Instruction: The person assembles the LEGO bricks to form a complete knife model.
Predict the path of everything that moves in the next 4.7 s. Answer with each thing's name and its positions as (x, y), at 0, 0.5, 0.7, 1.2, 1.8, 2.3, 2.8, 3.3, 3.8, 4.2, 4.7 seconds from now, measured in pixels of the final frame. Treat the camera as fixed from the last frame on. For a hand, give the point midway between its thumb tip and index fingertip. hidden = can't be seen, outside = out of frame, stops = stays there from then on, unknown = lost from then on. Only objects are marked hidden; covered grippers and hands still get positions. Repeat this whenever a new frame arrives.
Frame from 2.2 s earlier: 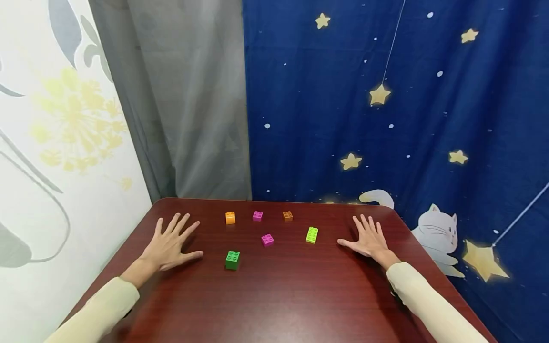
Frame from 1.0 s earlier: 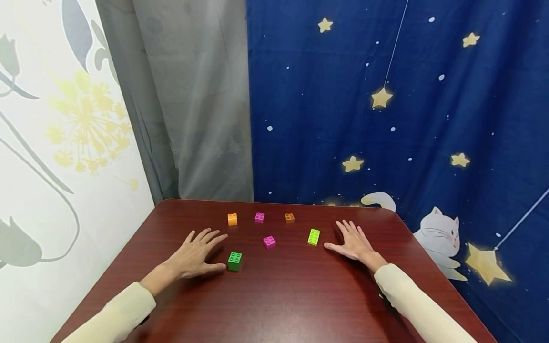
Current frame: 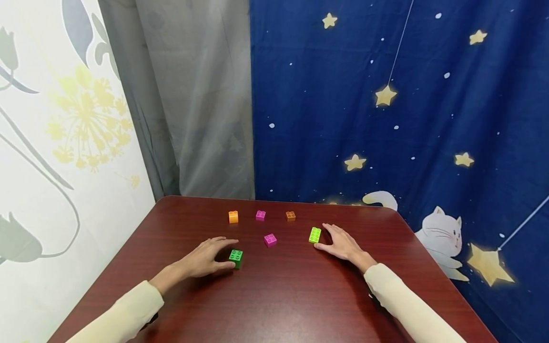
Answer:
long lime green LEGO brick: (315, 234) (315, 234) (315, 235) (311, 236) (312, 237) (311, 236) (307, 237) (296, 229) (279, 230) (264, 236) (250, 243)
right hand: (315, 235) (310, 236) (310, 238) (312, 241) (307, 237) (304, 237) (301, 238) (290, 230) (273, 232) (259, 238) (244, 245)

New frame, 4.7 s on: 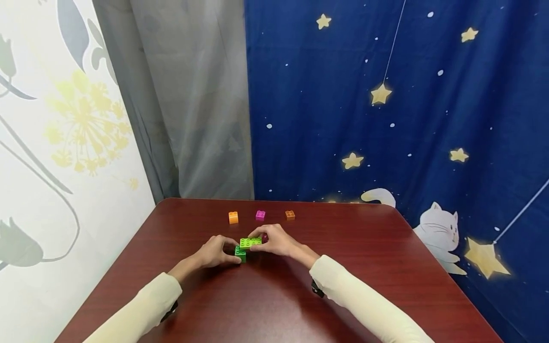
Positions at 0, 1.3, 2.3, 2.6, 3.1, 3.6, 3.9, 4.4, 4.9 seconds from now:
long lime green LEGO brick: (250, 243) (240, 249) stops
right hand: (244, 245) (233, 250) (234, 251) (235, 249) (238, 248) (242, 243) (251, 238) (263, 237) (264, 241)

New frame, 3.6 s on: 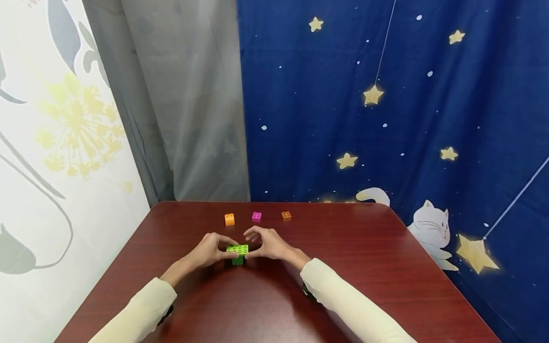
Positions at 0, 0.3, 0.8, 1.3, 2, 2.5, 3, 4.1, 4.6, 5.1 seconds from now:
magenta LEGO brick: (264, 239) (264, 239) (267, 241) (268, 241) (267, 237) (259, 235) (245, 241) (239, 248) stops
right hand: (239, 246) (248, 241) (261, 240) (261, 243) (260, 239) (252, 237) (238, 245) (230, 251) stops

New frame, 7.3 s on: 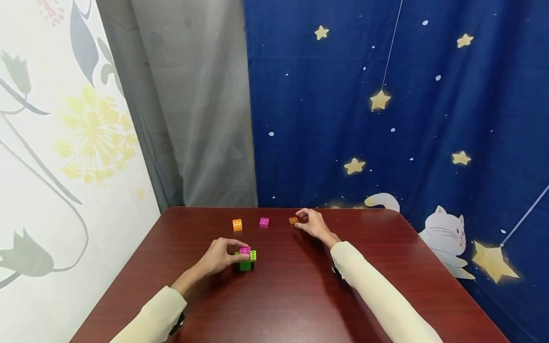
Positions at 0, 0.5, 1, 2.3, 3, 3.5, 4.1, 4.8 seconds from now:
brown LEGO brick: (293, 221) (293, 221) (294, 222) (292, 242) (286, 239) (271, 234) (253, 241) (245, 249)
right hand: (291, 221) (293, 220) (290, 222) (287, 244) (279, 241) (265, 236) (247, 243) (240, 249)

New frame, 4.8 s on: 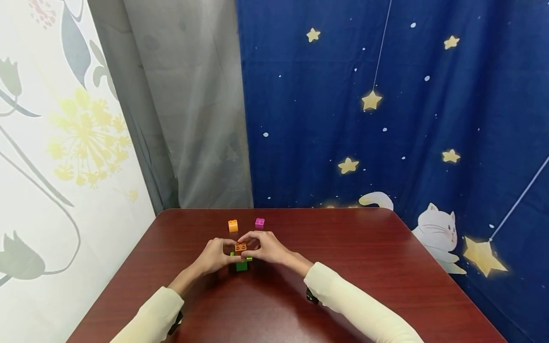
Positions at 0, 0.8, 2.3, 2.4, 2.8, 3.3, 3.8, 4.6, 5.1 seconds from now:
right hand: (235, 249) (234, 249) (236, 249) (235, 250) (235, 251) (245, 244) (257, 236) (263, 226) (259, 221)

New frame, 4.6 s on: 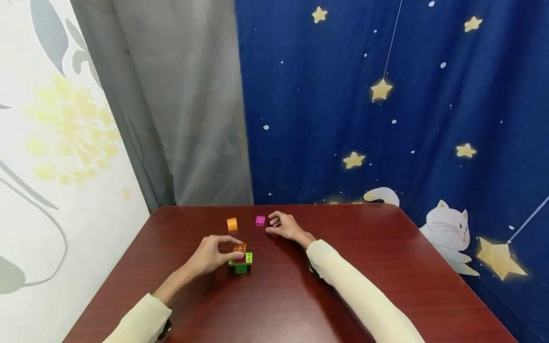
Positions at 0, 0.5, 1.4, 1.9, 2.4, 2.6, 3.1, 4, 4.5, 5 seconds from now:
magenta LEGO brick: (260, 221) (260, 221) (261, 225) (264, 233) (268, 241) (270, 243) (270, 239) (255, 232) (245, 240) (241, 245)
right hand: (263, 225) (259, 220) (255, 228) (258, 236) (262, 243) (264, 245) (263, 241) (248, 234) (237, 242) (234, 248)

